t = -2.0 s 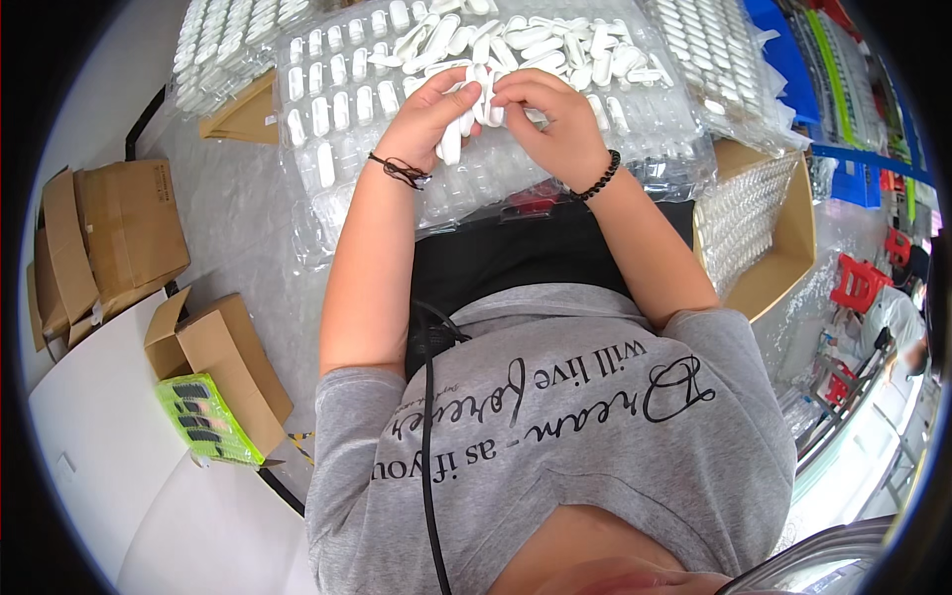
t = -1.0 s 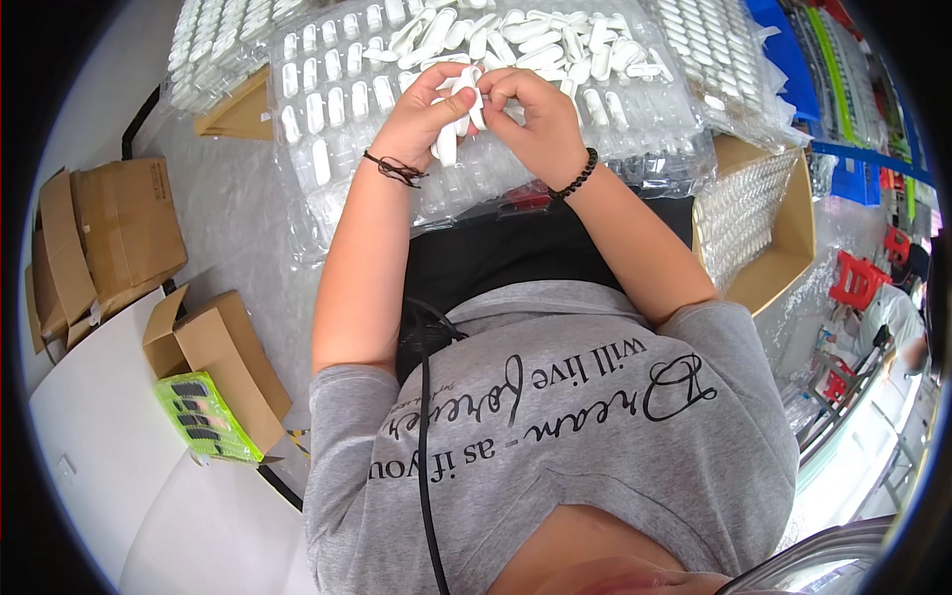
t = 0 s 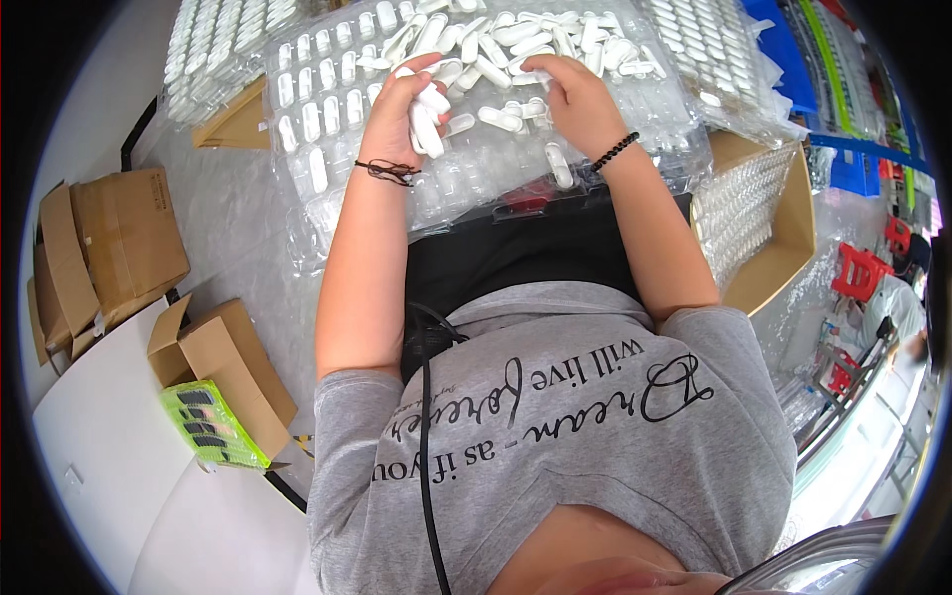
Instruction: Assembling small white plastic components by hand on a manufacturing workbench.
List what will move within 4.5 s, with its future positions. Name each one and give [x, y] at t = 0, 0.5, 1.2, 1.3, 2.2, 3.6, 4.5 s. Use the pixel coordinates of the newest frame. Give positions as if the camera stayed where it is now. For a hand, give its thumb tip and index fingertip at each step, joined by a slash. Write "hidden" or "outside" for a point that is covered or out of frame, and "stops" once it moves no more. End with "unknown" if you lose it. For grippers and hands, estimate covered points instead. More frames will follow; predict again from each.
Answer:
bunch of white plastic shells: [427, 116] [439, 122] [458, 123] [454, 125] [458, 122] [451, 124] [455, 109]
white oval plastic shell: [528, 79] [533, 78] [481, 79] [478, 81] [485, 84] hidden hidden
left hand: [424, 74]/[436, 62] [445, 81]/[447, 78] [480, 95]/[479, 85] [477, 96]/[476, 86] [477, 93]/[474, 85] [466, 89]/[471, 82] [464, 78]/[463, 75]
right hand: [550, 90]/[530, 78] [539, 84]/[539, 71] [488, 94]/[478, 72] [492, 98]/[480, 70] [510, 93]/[499, 85] [492, 87]/[486, 66] [479, 77]/[471, 70]

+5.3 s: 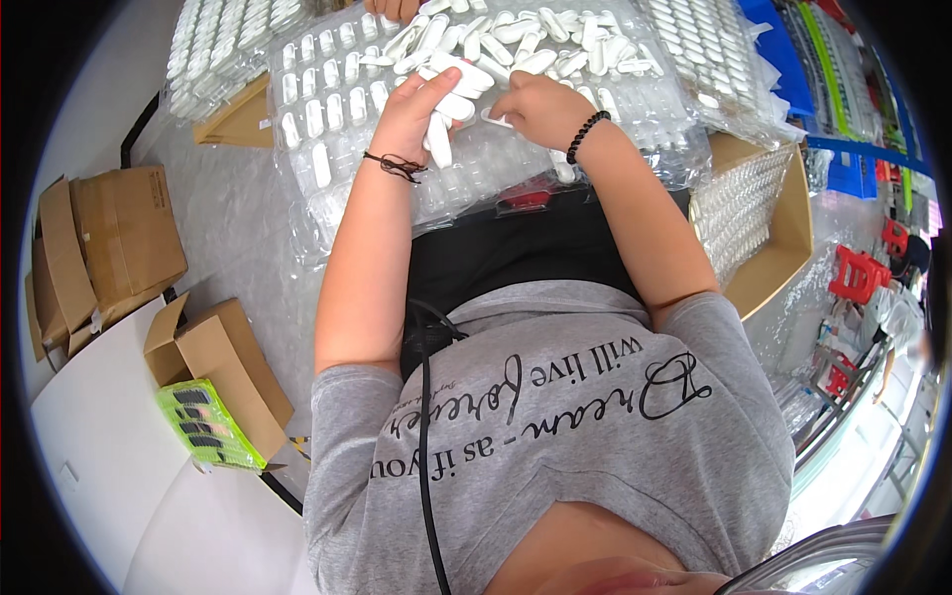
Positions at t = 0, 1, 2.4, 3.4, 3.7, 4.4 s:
bunch of white plastic shells: [451, 104] [457, 126] [431, 105] [454, 127] [457, 127] [446, 122]
white oval plastic shell: [498, 119] [484, 89] hidden hidden hidden hidden
white oval plastic shell: hidden hidden [535, 69] [510, 79] [504, 84] [475, 73]
left hand: [451, 69]/[463, 67] [476, 91]/[480, 89] [421, 67]/[449, 68] [473, 95]/[482, 74] [478, 96]/[483, 79] [455, 83]/[469, 66]
right hand: [511, 115]/[496, 111] [493, 90]/[484, 86] [544, 73]/[533, 56] [517, 95]/[508, 75] [493, 98]/[489, 75] [486, 119]/[471, 104]

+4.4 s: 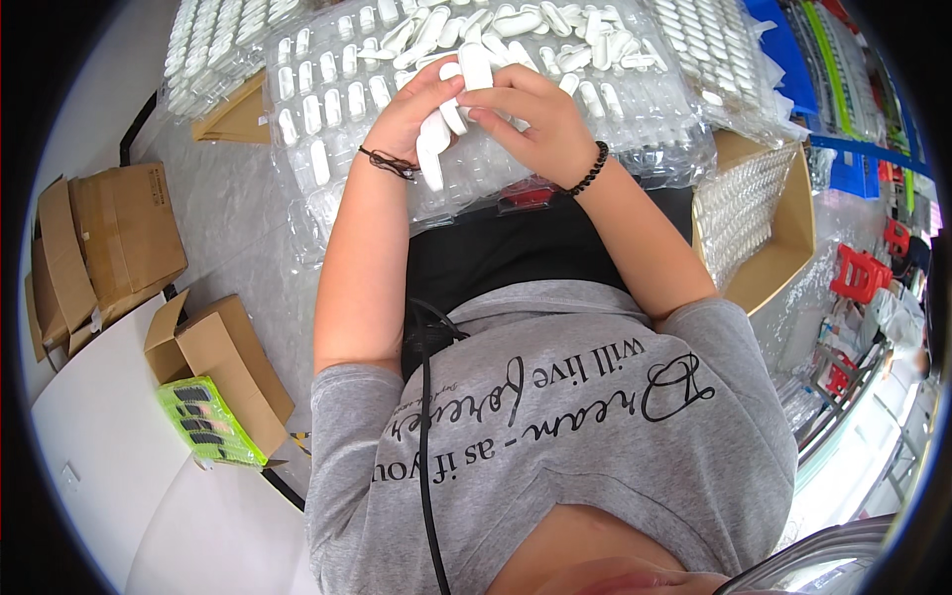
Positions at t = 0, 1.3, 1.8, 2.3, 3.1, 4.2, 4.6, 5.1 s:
bunch of white plastic shells: [446, 119] [452, 116] [455, 120] [457, 129] [444, 125] [450, 126] [452, 125] [428, 85]
white oval plastic shell: hidden [513, 81] [486, 78] [482, 73] [476, 85] [478, 82] [477, 86] hidden
left hand: [455, 79]/[470, 61] [465, 79]/[475, 70] [471, 85]/[486, 81] [480, 87]/[479, 70] [444, 77]/[474, 72] [465, 82]/[481, 80] [470, 80]/[483, 82] [416, 40]/[436, 55]
right hand: [487, 116]/[472, 101] [530, 88]/[524, 79] [502, 82]/[492, 59] [506, 77]/[511, 64] [503, 100]/[498, 91] [497, 88]/[496, 79] [494, 92]/[492, 84] [552, 77]/[560, 44]

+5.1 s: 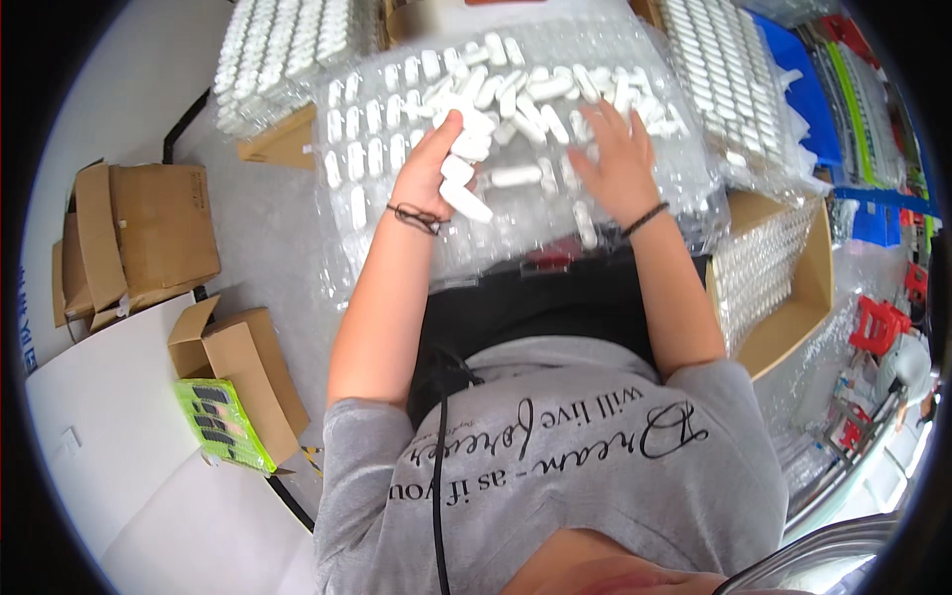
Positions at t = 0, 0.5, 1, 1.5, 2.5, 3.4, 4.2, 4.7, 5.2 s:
bunch of white plastic shells: [466, 156] outside [487, 7] [492, 15] [512, 46] hidden hidden hidden hidden
bunch of white plastic cases: hidden hidden hidden hidden hidden [569, 199] [558, 177] [563, 191] [567, 198]
white oval plastic shell: hidden hidden hidden hidden hidden hidden [609, 182] [586, 191] hidden
left hand: [456, 112]/[475, 126] outside outside outside [564, 220]/[569, 198] [567, 211]/[574, 183] [555, 192]/[557, 172] [565, 199]/[569, 179] [565, 198]/[569, 181]
right hand: [580, 152]/[589, 118] [576, 183]/[586, 143] [579, 193]/[589, 152] [583, 225]/[598, 189] [597, 214]/[602, 185] [577, 189]/[581, 184] [602, 202]/[601, 185] [587, 209]/[586, 191] [582, 215]/[572, 198]

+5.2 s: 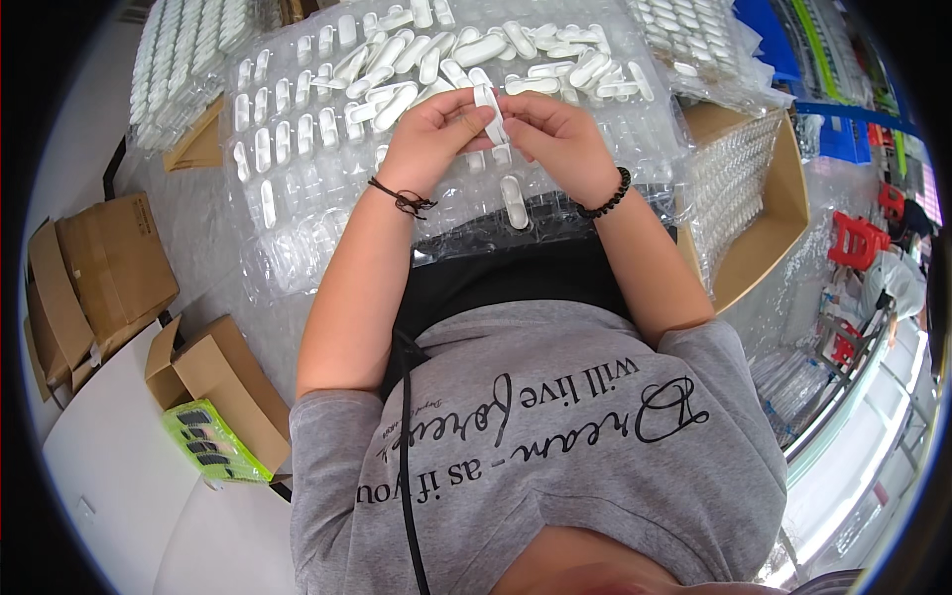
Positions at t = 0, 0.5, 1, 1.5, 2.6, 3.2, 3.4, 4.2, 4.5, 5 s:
bunch of white plastic cases: [488, 113] [487, 111] [487, 120] [465, 114] [449, 93] [382, 90] [355, 91] [452, 115] stops
white oval plastic shell: hidden hidden hidden hidden hidden [435, 151] [435, 151] [499, 93] [485, 106] [474, 107]
left hand: [485, 112]/[490, 96] [483, 114]/[485, 96] [485, 118]/[487, 101] [455, 94]/[478, 79] [459, 87]/[460, 75] [345, 73]/[373, 61] [315, 83]/[343, 63] [449, 90]/[468, 88] [460, 101]/[477, 93] [461, 101]/[472, 91]
right hand: [508, 127]/[494, 112] [507, 124]/[498, 108] [504, 133]/[491, 118] [543, 96]/[533, 78] [494, 100]/[495, 93] [460, 132]/[459, 131] [470, 152]/[462, 145] [496, 114]/[500, 103] [503, 110]/[487, 103] [483, 118]/[488, 98]

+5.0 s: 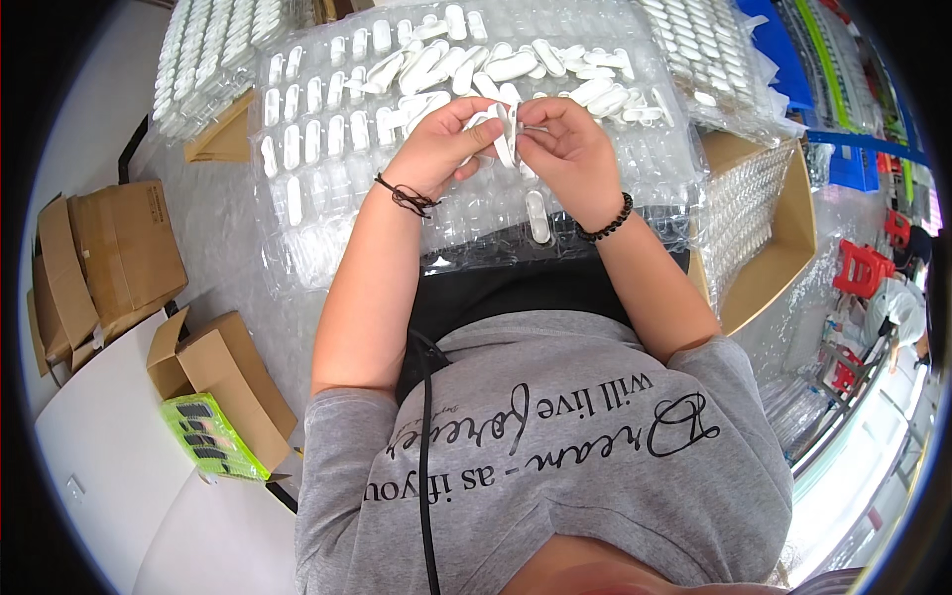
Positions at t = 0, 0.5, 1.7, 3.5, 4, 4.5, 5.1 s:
bunch of white plastic cases: [492, 134] [487, 130] [444, 130] hidden [413, 114] [459, 136] [461, 140]
white oval plastic shell: hidden hidden hidden [530, 143] [528, 154] [494, 130] [489, 116]
left hand: [498, 123]/[508, 113] [497, 125]/[502, 111] [447, 101]/[456, 94] unknown
right hand: [519, 141]/[525, 122] [512, 148]/[517, 140] [482, 122]/[472, 109] [529, 153]/[529, 150] [552, 148]/[543, 142] [504, 144]/[495, 128] [516, 133]/[502, 117]

